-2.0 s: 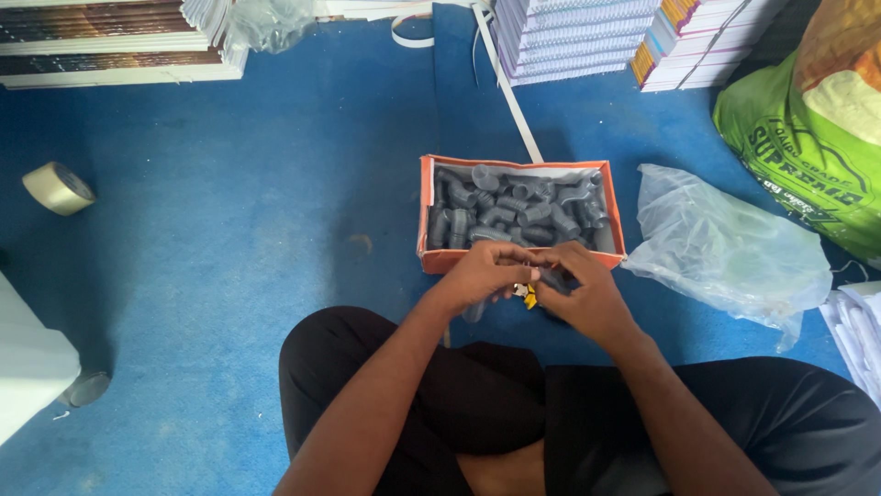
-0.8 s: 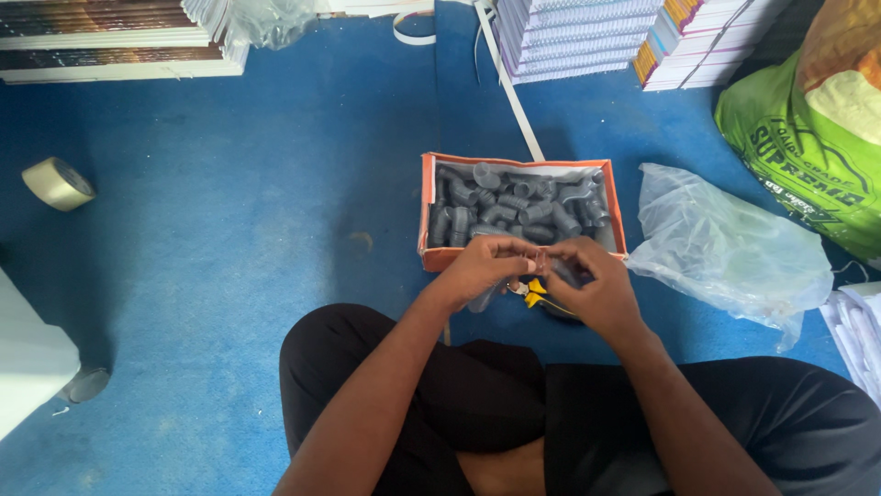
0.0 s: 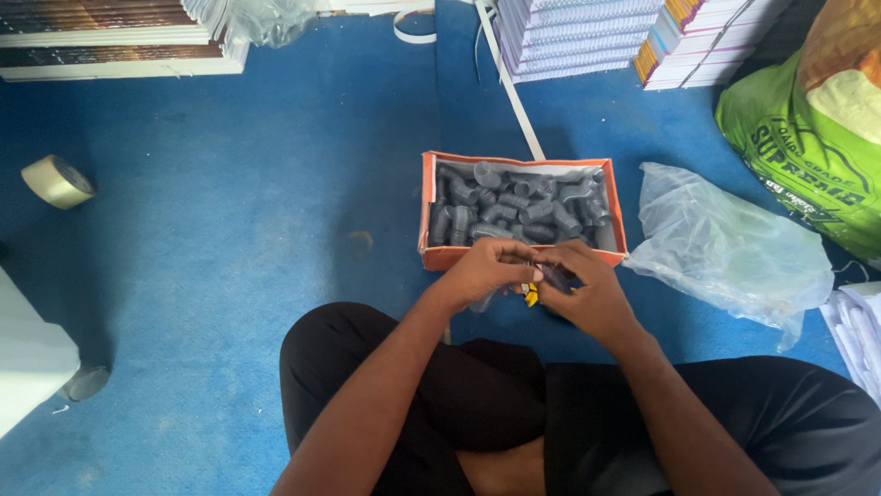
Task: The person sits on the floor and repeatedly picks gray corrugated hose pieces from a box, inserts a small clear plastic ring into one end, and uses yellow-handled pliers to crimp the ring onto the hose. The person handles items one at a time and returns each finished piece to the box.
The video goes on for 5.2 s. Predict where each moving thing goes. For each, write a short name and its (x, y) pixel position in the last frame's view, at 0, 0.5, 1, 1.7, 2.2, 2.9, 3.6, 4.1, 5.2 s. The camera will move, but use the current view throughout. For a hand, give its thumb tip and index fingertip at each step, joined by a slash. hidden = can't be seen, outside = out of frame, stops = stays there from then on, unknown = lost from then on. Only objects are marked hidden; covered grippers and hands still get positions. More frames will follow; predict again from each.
right hand: (539, 287)/(536, 257) (549, 276)/(547, 255) (553, 274)/(551, 248) (537, 287)/(534, 251) (538, 286)/(539, 256) (554, 273)/(557, 243) (538, 287)/(536, 250) (542, 283)/(541, 254) (538, 291)/(531, 257)

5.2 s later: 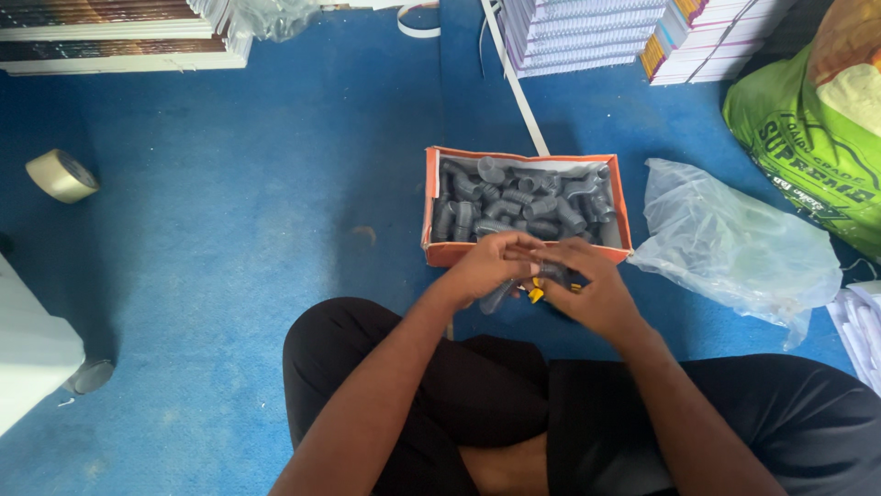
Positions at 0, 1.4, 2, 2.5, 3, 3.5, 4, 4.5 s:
gray corrugated hose: (502, 284) (504, 276) (488, 253) (485, 251) (483, 252) (482, 251) (485, 256) (486, 258)
yellow-handled pliers: (537, 289) (537, 289) (540, 286) (539, 286) (536, 285) (529, 266) stops
left hand: (536, 267)/(545, 250) (532, 252)/(539, 250) (506, 217)/(510, 216) (500, 212)/(504, 208) (496, 212)/(500, 208) (494, 212)/(499, 208) (507, 219)/(510, 216) (509, 214)/(506, 218)
right hand: (542, 287)/(535, 254) (547, 266)/(556, 232) (551, 302)/(566, 294) (563, 320)/(562, 302) (545, 304)/(563, 300) (537, 287)/(522, 287) (540, 281)/(533, 293) (540, 281)/(524, 285)

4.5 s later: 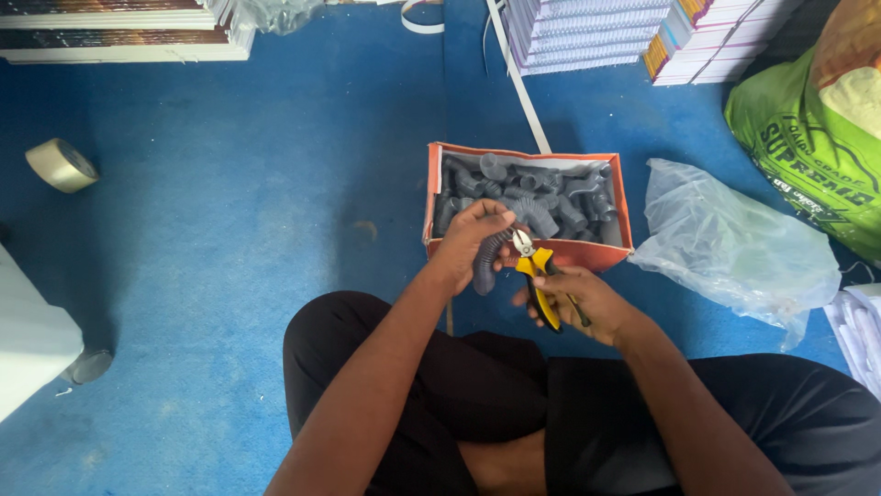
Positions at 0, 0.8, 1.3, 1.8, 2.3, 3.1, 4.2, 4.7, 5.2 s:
gray corrugated hose: (486, 255) (486, 255) (471, 248) (469, 249) (488, 244) (522, 261) (527, 250) stops
short gray corrugated hose piece: (537, 216) (540, 218) (504, 200) (503, 183) stops
yellow-handled pliers: (534, 262) (537, 261) (536, 279) (542, 277) (540, 286) stops
left hand: (510, 212)/(506, 215) (512, 213)/(520, 210) (488, 200)/(488, 196) (471, 200)/(465, 193) (474, 192)/(484, 194) (526, 253)/(522, 226) (532, 243)/(533, 238) stops
right hand: (539, 279)/(524, 283) (527, 270)/(532, 293) (533, 295)/(548, 298) (543, 302)/(556, 288) (520, 291)/(538, 254) (518, 294)/(538, 245) (553, 254)/(550, 252) (566, 247)/(561, 244) (545, 262)/(545, 256)

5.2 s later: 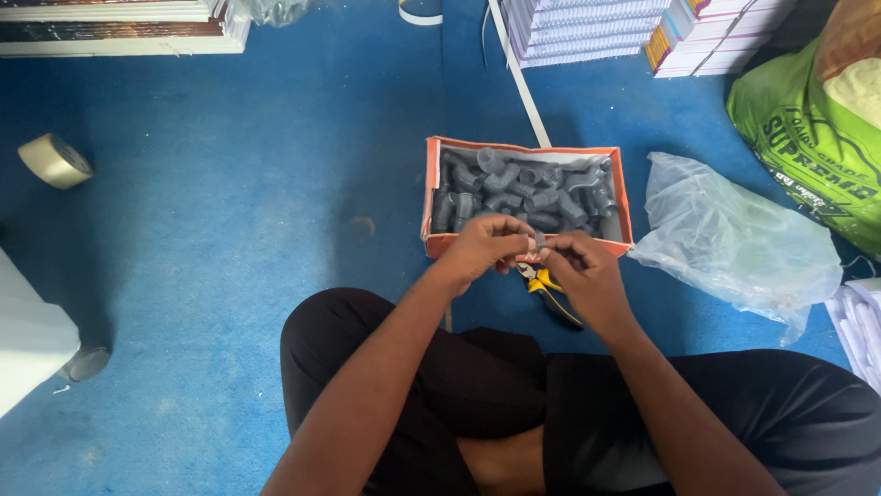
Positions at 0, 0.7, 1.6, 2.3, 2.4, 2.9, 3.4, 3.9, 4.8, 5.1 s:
left hand: (532, 240)/(536, 239) (540, 252)/(540, 248) (532, 241)/(537, 240) (538, 253)/(536, 251) (540, 253)/(537, 251) (534, 247)/(540, 241) (531, 246)/(538, 241) (535, 258)/(534, 251) (530, 244)/(539, 238) (533, 247)/(538, 242)
right hand: (545, 257)/(544, 251) (537, 265)/(540, 240) (549, 259)/(552, 239) (533, 269)/(534, 244) (536, 267)/(537, 243) (548, 261)/(551, 239) (544, 263)/(545, 240) (532, 273)/(531, 245) (548, 258)/(549, 241) (542, 265)/(541, 236)

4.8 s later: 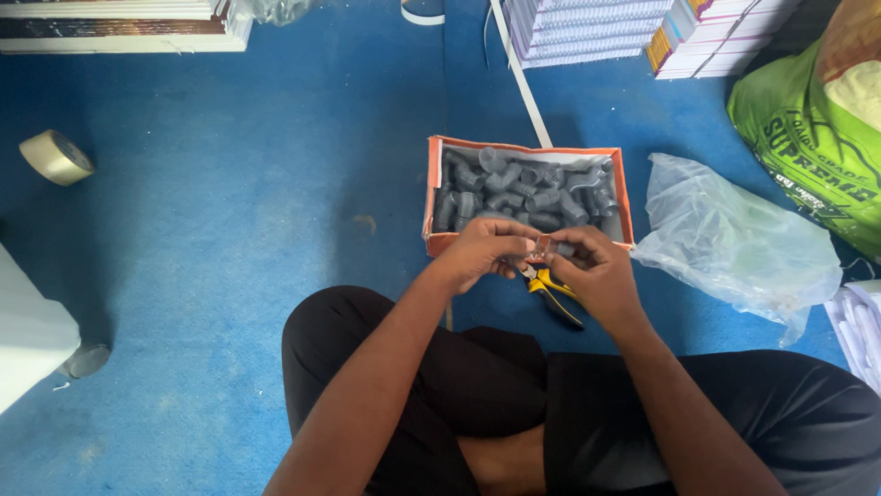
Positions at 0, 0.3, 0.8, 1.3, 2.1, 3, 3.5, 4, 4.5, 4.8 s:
right hand: (549, 258)/(549, 241) (543, 265)/(542, 236) (533, 272)/(535, 249) (548, 262)/(549, 242) (537, 273)/(535, 240) (554, 260)/(554, 237) (540, 268)/(541, 237) (539, 270)/(540, 242) (554, 260)/(554, 236) (552, 260)/(552, 234)

